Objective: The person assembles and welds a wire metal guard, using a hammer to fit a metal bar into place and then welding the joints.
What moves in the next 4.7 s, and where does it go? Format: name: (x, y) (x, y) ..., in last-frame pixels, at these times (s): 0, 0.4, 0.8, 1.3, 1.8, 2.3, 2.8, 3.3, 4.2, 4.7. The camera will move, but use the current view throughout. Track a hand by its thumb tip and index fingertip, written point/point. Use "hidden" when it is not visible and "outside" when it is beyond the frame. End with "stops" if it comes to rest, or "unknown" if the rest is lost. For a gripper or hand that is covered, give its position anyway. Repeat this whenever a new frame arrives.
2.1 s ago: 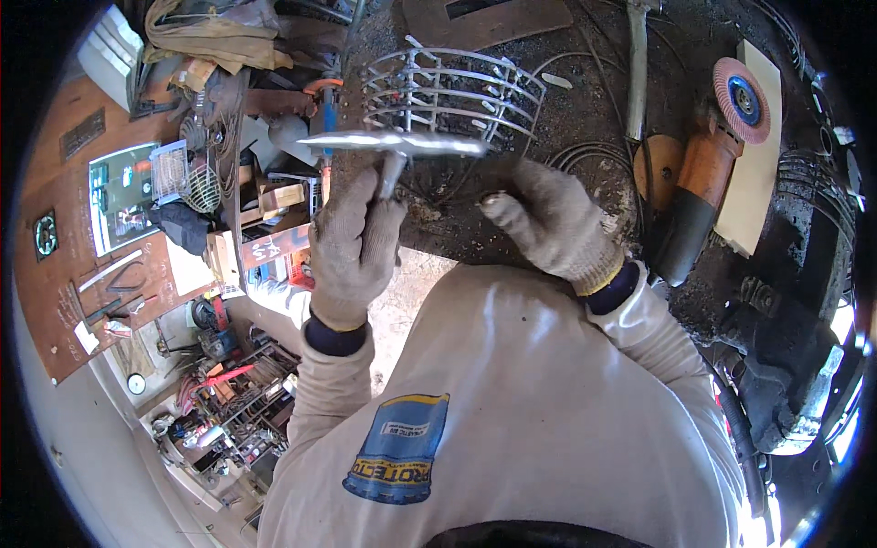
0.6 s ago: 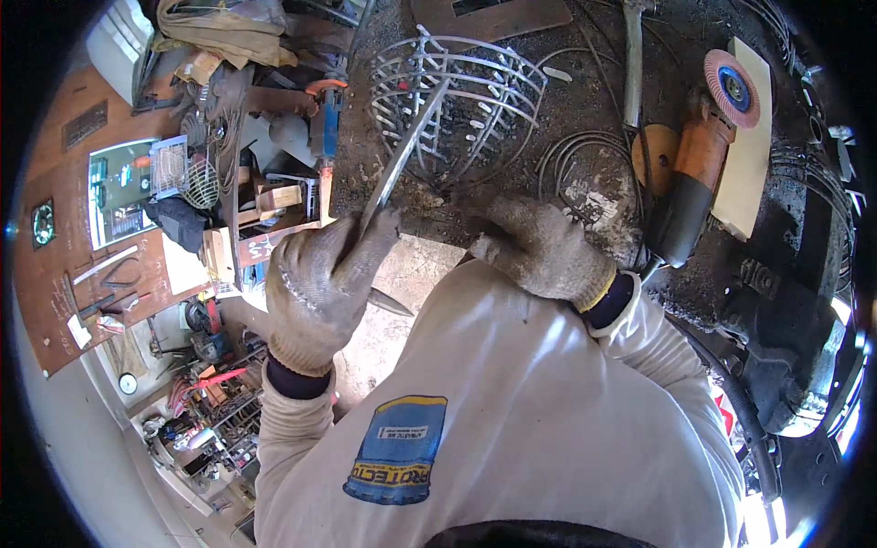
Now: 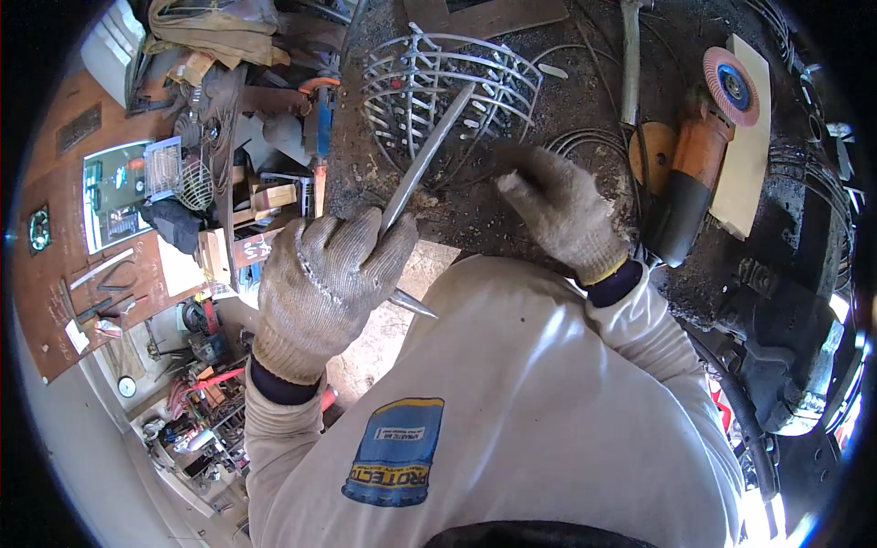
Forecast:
steel chipping hammer: (408, 185) (414, 183) (417, 177) (366, 162) (332, 221) (424, 234) (437, 215) (262, 101) (346, 110) (356, 96)
thin metal rod: (602, 79) (602, 79) (602, 79) (602, 79) (602, 79) (602, 79) (602, 79) (602, 79) (602, 79) (592, 35)
left hand: (369, 265)/(396, 229) (381, 271)/(408, 224) (376, 270)/(407, 224) (309, 271)/(321, 239) (254, 263)/(258, 246) (385, 249)/(385, 239) (391, 217)/(389, 212) (232, 145)/(253, 139) (339, 122)/(337, 125) (322, 158)/(315, 152)
right hand: (501, 184)/(506, 167) (510, 164)/(512, 147) (521, 139)/(521, 126) (525, 148)/(523, 129) (528, 164)/(527, 149) (549, 170)/(547, 152) (544, 167)/(547, 155) (543, 165)/(545, 152) (614, 169)/(621, 147) (603, 64)/(603, 58)

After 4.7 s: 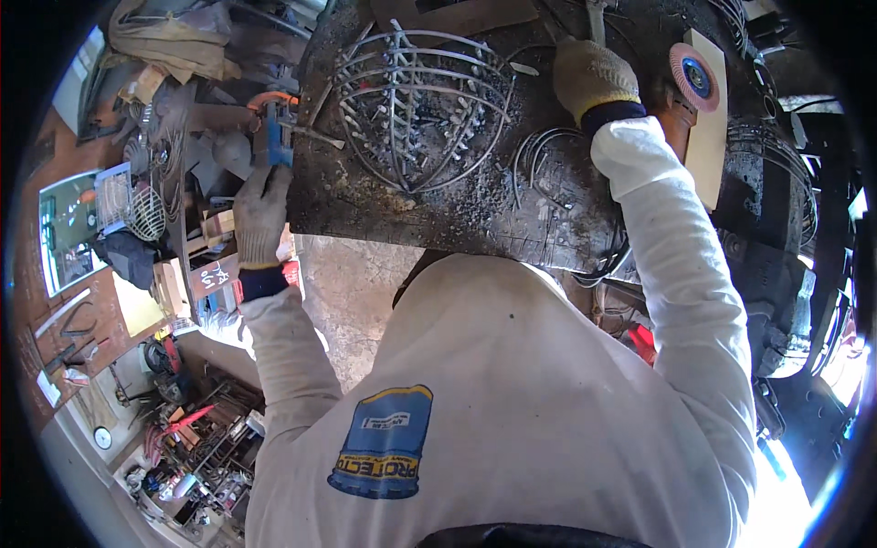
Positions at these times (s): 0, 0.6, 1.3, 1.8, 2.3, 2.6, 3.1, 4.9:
thin metal rod: (554, 34) (591, 136) (402, 158) (371, 178) (371, 169) (387, 161) (408, 162) (401, 156)
left hand: (285, 171)/(276, 166) (288, 222)/(285, 208) (367, 270)/(364, 222) (323, 289)/(326, 235) (319, 296)/(321, 226) (332, 291)/(345, 211) (368, 285)/(374, 226) (377, 269)/(373, 209)
right hand: (567, 61)/(565, 56) (620, 31)/(625, 12) (507, 136)/(508, 111) (520, 132)/(518, 113) (515, 135)/(510, 119) (513, 136)/(509, 121) (516, 137)/(512, 121) (519, 130)/(515, 112)

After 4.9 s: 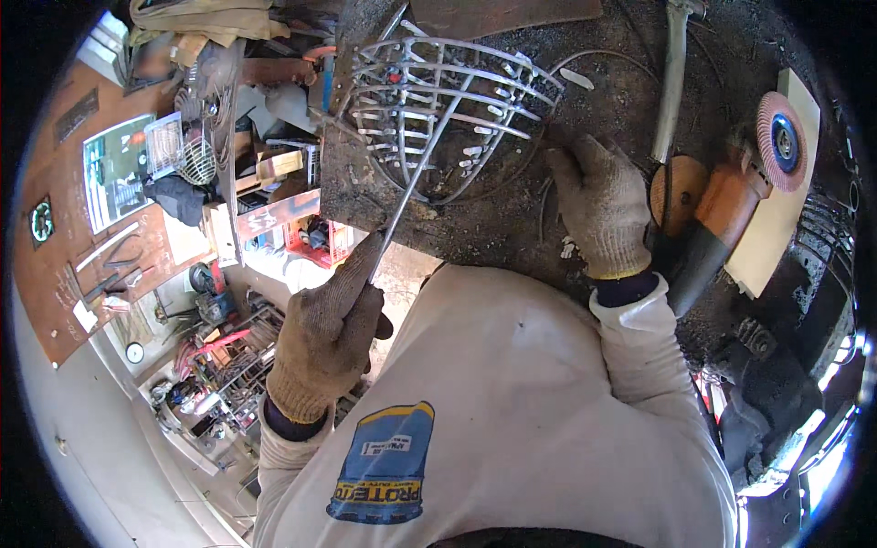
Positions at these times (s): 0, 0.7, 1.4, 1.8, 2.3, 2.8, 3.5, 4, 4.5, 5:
thin metal rod: (417, 175) (414, 180) (413, 183) (382, 180) (394, 155) (435, 151) (417, 169) (399, 190) (400, 174) (409, 174)
welding electrode holder with electrode: hidden hidden hidden (723, 472) (737, 461) (728, 467) (701, 547) (773, 389) (730, 279) (732, 248)
left hand: (372, 300)/(378, 237) (376, 298)/(381, 239) (365, 253)/(381, 205) (360, 224)/(379, 170) (368, 193)/(391, 154) (403, 196)/(413, 178) (389, 204)/(393, 179) (368, 256)/(372, 226) (358, 285)/(356, 253) (361, 288)/(368, 231)
right hand: (560, 153)/(560, 129) (558, 149)/(563, 134) (667, 321)/(688, 300) (682, 426)/(696, 430) (729, 403)/(731, 410) (734, 416)/(747, 427) (704, 511)/(715, 534) (713, 398)/(750, 351) (700, 315)/(690, 287) (715, 300)/(692, 287)

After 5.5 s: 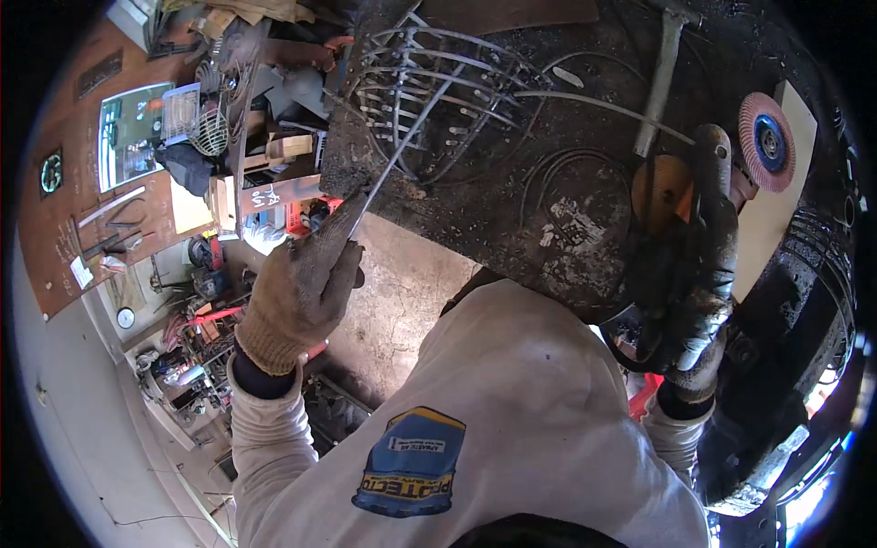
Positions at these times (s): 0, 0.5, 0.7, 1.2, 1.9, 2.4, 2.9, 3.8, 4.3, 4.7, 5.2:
thin metal rod: (397, 153) (398, 149) (400, 148) (401, 151) (401, 150) (412, 141) (401, 153) (403, 149) (404, 149) (393, 165) (405, 149)
welding electrode holder with electrode: (710, 240) (709, 240) (705, 239) (702, 235) (698, 232) (699, 224) (697, 225) (700, 225) (695, 221) (691, 220) (719, 224)
left hand: (345, 258)/(343, 248) (345, 259)/(354, 213) (344, 257)/(354, 201) (348, 257)/(355, 219) (352, 256)/(359, 209) (352, 260)/(356, 231) (356, 261)/(357, 240) (357, 257)/(364, 204) (355, 251)/(365, 201) (358, 257)/(366, 204) (356, 270)/(363, 264)
right hand: (684, 306)/(669, 288) (698, 303)/(677, 287) (700, 296)/(674, 284) (695, 301)/(678, 286) (703, 298)/(673, 280) (693, 283)/(668, 282) (702, 287)/(678, 272) (700, 291)/(674, 278) (695, 275)/(669, 272) (704, 281)/(657, 278) (700, 283)/(672, 285)

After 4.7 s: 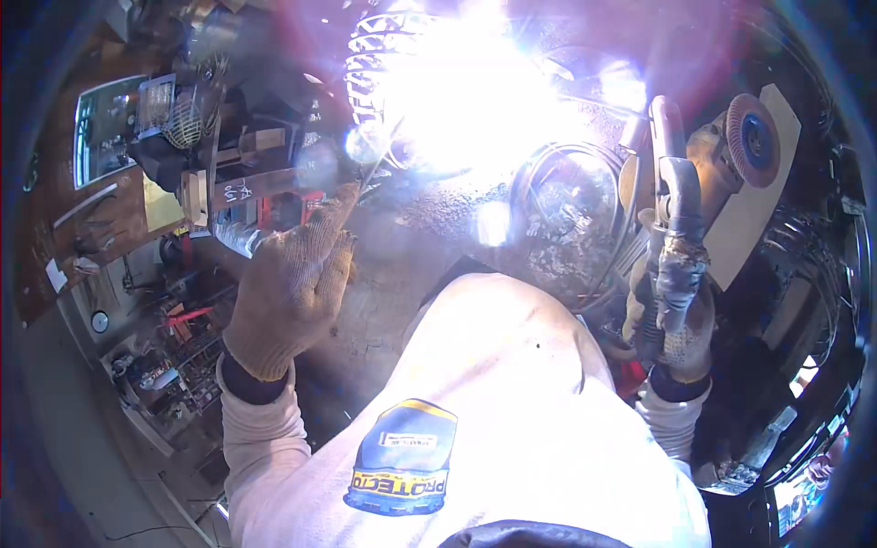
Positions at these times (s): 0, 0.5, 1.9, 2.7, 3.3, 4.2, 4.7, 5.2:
thin metal rod: (384, 151) (395, 135) hidden hidden (398, 147) (393, 142) (390, 145) (386, 149)
welding electrode holder with electrode: (680, 212) (706, 216) hidden hidden (687, 239) (671, 227) (666, 243) (702, 255)
left hand: (345, 246)/(353, 191) (342, 260)/(348, 254) (343, 278)/(357, 245) (374, 296)/(379, 245) (346, 263)/(356, 213) (342, 255)/(343, 228) (346, 262)/(347, 228) (344, 247)/(352, 218)
right hand: (690, 271)/(643, 268) (686, 273)/(658, 275) (686, 300)/(664, 284) (705, 308)/(677, 301) (687, 277)/(650, 272) (659, 285)/(650, 251) (678, 277)/(644, 260) (685, 297)/(658, 279)

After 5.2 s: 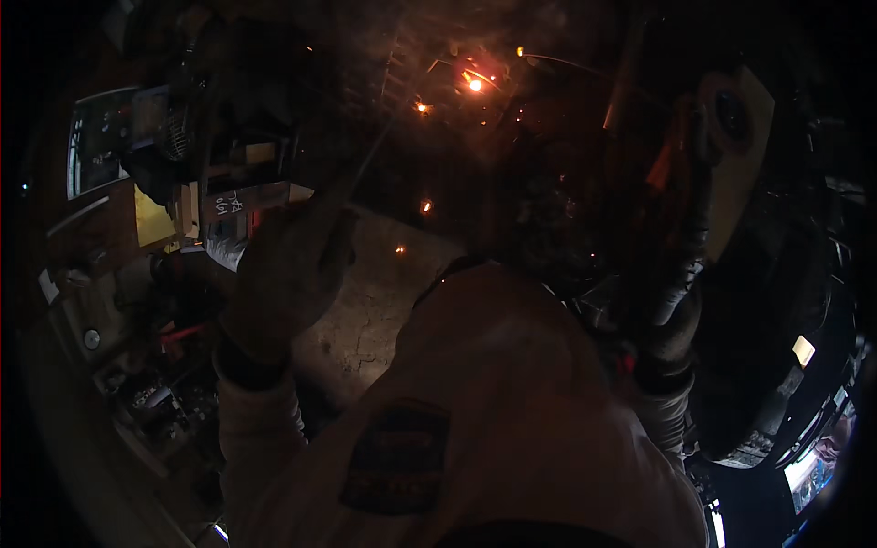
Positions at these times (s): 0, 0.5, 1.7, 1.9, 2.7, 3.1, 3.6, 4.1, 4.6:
thin metal rod: (380, 137) (379, 142) (386, 230) (394, 220) (422, 245) (420, 237) (488, 230) (535, 161) (533, 147)
welding electrode holder with electrode: (689, 212) (704, 256) (675, 517) (709, 490) (719, 446) (706, 447) (689, 460) stops
left hand: (338, 233)/(346, 203) (344, 217)/(357, 171) (321, 278)/(345, 243) (327, 269)/(351, 239) (357, 282)/(379, 254) (355, 277)/(378, 249) (409, 270)/(436, 245) (429, 237)/(433, 216) (370, 157)/(373, 139)
right hand: (678, 270)/(649, 255) (656, 303)/(647, 276) (700, 488)/(706, 497) (731, 459)/(727, 472) (730, 428)/(735, 434) (714, 420)/(723, 433) (491, 306)/(514, 272) (541, 245)/(549, 220) (553, 225)/(559, 204)

